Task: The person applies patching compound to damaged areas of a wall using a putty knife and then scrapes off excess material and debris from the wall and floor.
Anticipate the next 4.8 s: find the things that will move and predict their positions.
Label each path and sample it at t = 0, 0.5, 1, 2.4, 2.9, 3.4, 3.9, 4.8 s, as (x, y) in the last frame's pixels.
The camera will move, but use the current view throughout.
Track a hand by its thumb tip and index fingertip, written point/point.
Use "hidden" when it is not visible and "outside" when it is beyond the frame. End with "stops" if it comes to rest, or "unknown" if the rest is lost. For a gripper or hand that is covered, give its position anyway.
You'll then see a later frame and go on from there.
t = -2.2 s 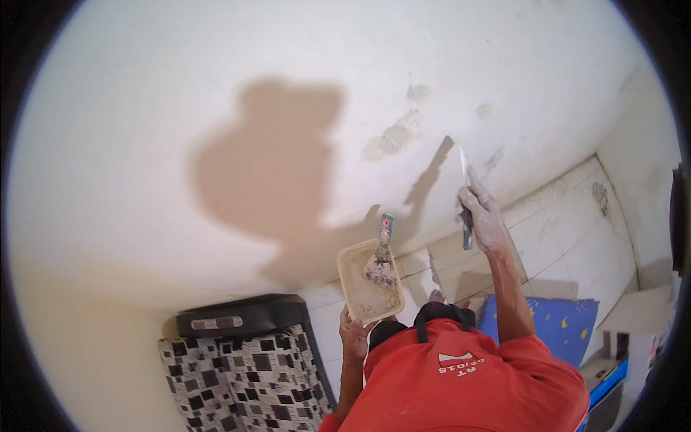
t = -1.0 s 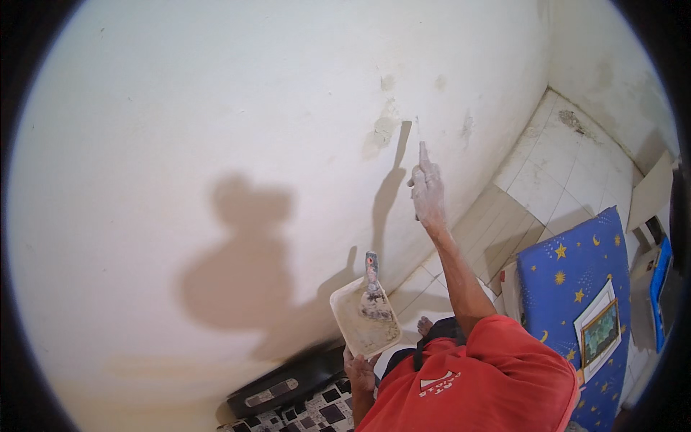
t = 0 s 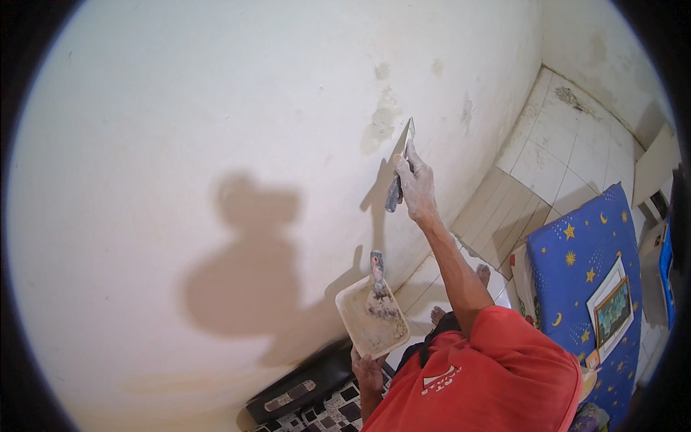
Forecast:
beige plastic tray: (373, 316) (372, 318) (372, 318) hidden (375, 319) (376, 317) (383, 316) (393, 312)
narrow putty knife with dark handle: (401, 164) (386, 181) (383, 178) (381, 208) (356, 177) (365, 228) (397, 160) (352, 204)
right hand: (395, 162)/(406, 140) (380, 184)/(396, 157) (373, 182)/(395, 153) (378, 220)/(386, 179) (345, 185)/(371, 151) (361, 240)/(362, 199) (395, 167)/(404, 157) (350, 198)/(354, 188)

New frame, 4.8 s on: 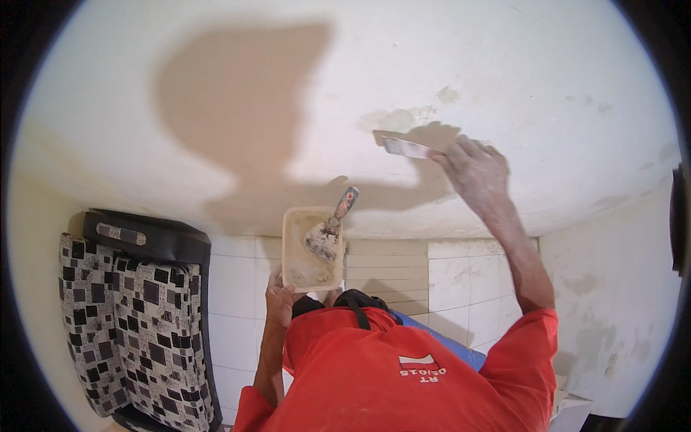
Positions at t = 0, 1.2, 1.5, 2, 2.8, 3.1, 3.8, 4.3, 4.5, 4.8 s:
beige plastic tray: (313, 249) (311, 247) (302, 243) (314, 238) (319, 229) (331, 230) (330, 221) (327, 219) (333, 224) (331, 226)
narrow putty knife with dark handle: (441, 157) (456, 140) (453, 103) (472, 215) (379, 294) (378, 270) (383, 291) (389, 206) hidden hidden
wide scraper with grey and red handle: (331, 225) (334, 220) (326, 220) (343, 227) (357, 230) (364, 228) (366, 227) (363, 225) (372, 227) (370, 222)
left hand: (294, 283)/(287, 264) (289, 283)/(285, 262) (276, 276)/(276, 255) (279, 255)/(285, 241) (278, 234)/(293, 225) (291, 242)/(305, 232) (290, 223)/(309, 221) (286, 220)/(307, 212) (287, 225)/(308, 214) (284, 238)/(303, 221)
right hand: (448, 153)/(457, 153) (462, 136)/(465, 129) (440, 106)/(446, 102) (471, 207)/(462, 224) (388, 285)/(376, 286) (386, 266)/(375, 269) (397, 288)/(385, 287) (418, 184)/(474, 148) unknown

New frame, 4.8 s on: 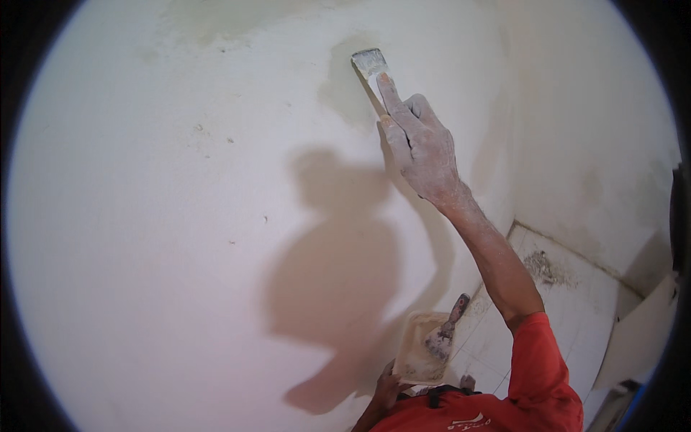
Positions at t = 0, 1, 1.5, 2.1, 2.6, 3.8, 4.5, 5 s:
beige plastic tray: (424, 348) (425, 358) (366, 404) (380, 391) (375, 401) (386, 353) (395, 358) (395, 359)
narrow putty knife with dark handle: (395, 117) (395, 61) (188, 20) (339, 25) (321, 20) (464, 285) (424, 279) (420, 280)
wide scraper with grey and red handle: (447, 327) (439, 327) (383, 375) (396, 363) (389, 372) (400, 307) stops
left hand: (398, 374)/(401, 360) (412, 375)/(405, 364) (357, 410)/(357, 394) (358, 403)/(355, 390) (354, 408)/(352, 396) (366, 399)/(363, 378) (361, 389)/(365, 371) (362, 390)/(365, 372)
right hand: (387, 124)/(384, 77) (391, 73)/(382, 23) (178, 22)/outside (325, 19)/outside (311, 14)/outside (474, 288)/(456, 282) (401, 288)/(403, 282) (399, 286)/(403, 285)

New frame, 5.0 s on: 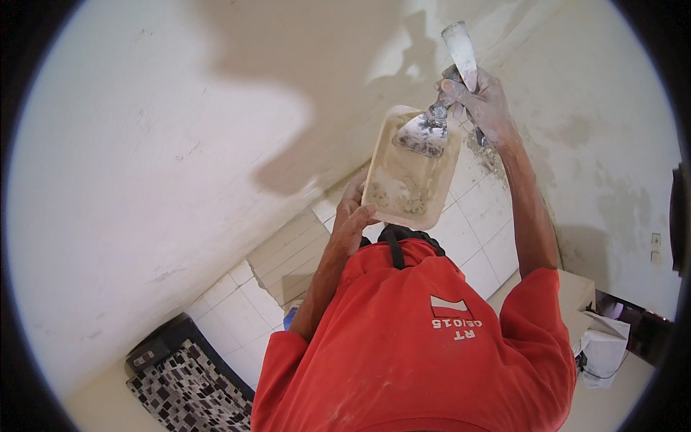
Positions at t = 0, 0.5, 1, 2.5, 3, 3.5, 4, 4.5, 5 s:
beige plastic tray: (412, 168) (420, 151) (422, 154) (421, 165) (418, 162) (410, 168) (399, 170) (405, 168) (396, 145)
narrow putty knife with dark handle: (471, 86) (489, 187) (511, 176) (455, 166) (466, 183) (468, 122) (463, 172) (460, 201) (447, 196)
wide scraper with grey and red handle: (437, 111) (456, 170) (464, 148) (427, 122) (426, 123) (428, 141) (427, 163) (433, 177) (436, 171)
left hand: (374, 207)/(373, 175) (389, 201)/(374, 161) (391, 209)/(374, 164) (392, 205)/(381, 174) (390, 201)/(378, 171) (377, 189)/(375, 167) (377, 182)/(374, 174) (388, 182)/(379, 173) (384, 163)/(376, 144)
right hand: (443, 83)/(445, 82) (455, 183)/(458, 159) (479, 157)/(487, 135) (451, 173)/(443, 167) (469, 191)/(456, 170) (453, 122)/(460, 119) (453, 160)/(454, 165) (458, 187)/(451, 186) (443, 185)/(442, 180)

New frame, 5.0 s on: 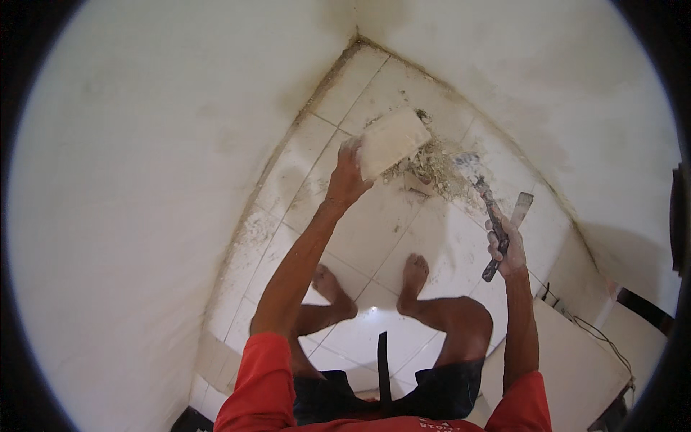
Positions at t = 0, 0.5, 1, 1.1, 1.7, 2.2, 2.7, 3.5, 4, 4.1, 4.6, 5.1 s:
beige plastic tray: (393, 141) (395, 141) (393, 159) (389, 163) (313, 189) (319, 185) stops
narrow putty knife with dark handle: (507, 237) (456, 205) (433, 190) (437, 187) (410, 227) (416, 220) (397, 191) (394, 195) (392, 194) (370, 198) (406, 195) (373, 208)
wide scraper with grey and red handle: (483, 189) (455, 177) (421, 158) (431, 152) (392, 198) (372, 187) (367, 165) (360, 184) (365, 181) (357, 179) stops
left hand: (370, 176)/(359, 135) (362, 159)/(379, 138) (363, 174)/(387, 156) (359, 172)/(382, 153) (309, 211)/(283, 209) (381, 190)/(382, 192) (370, 168)/(369, 171) (361, 190)/(358, 192) (364, 183)/(362, 190) (363, 184)/(362, 190) (353, 175)/(354, 188) (361, 186)/(358, 180)
right hand: (502, 215)/(488, 206) (448, 204)/(449, 194) (429, 183)/(437, 168) (428, 182)/(435, 171) (403, 217)/(393, 213) (412, 210)/(407, 209) (396, 160)/(384, 170) (387, 172)/(387, 181) (387, 172)/(385, 181) (378, 173)/(376, 183) (411, 175)/(403, 182) (374, 186)/(368, 194)

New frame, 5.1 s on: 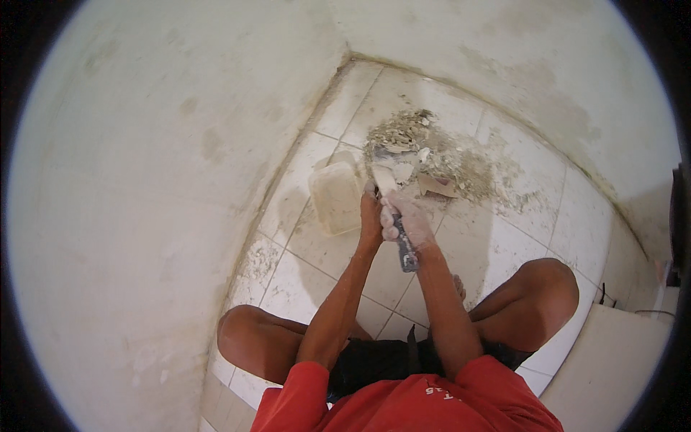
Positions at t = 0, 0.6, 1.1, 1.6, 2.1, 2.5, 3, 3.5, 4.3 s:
narrow putty knife with dark handle: (396, 216) (413, 193) (410, 198) (422, 190) (423, 185) (425, 185) (444, 153) (451, 187) (424, 225)
wide scraper with grey and red handle: (379, 185) (386, 189) (388, 190) (383, 184) (386, 182) (387, 183) (363, 173) (362, 172) (474, 142)
left hand: (389, 192)/(387, 185) (396, 197)/(388, 188) (393, 192)/(388, 188) (383, 185)/(384, 188) (387, 185)/(387, 186) (384, 183)/(387, 185) (358, 160)/(362, 164) (355, 161)/(360, 169) (407, 157)/(405, 154)
right hand: (392, 190)/(388, 201) (409, 172)/(407, 183) (405, 173)/(401, 183) (422, 168)/(417, 179) (415, 179)/(418, 157) (415, 176)/(420, 156) (429, 149)/(424, 143) (441, 183)/(442, 181) (479, 132)/(465, 139)

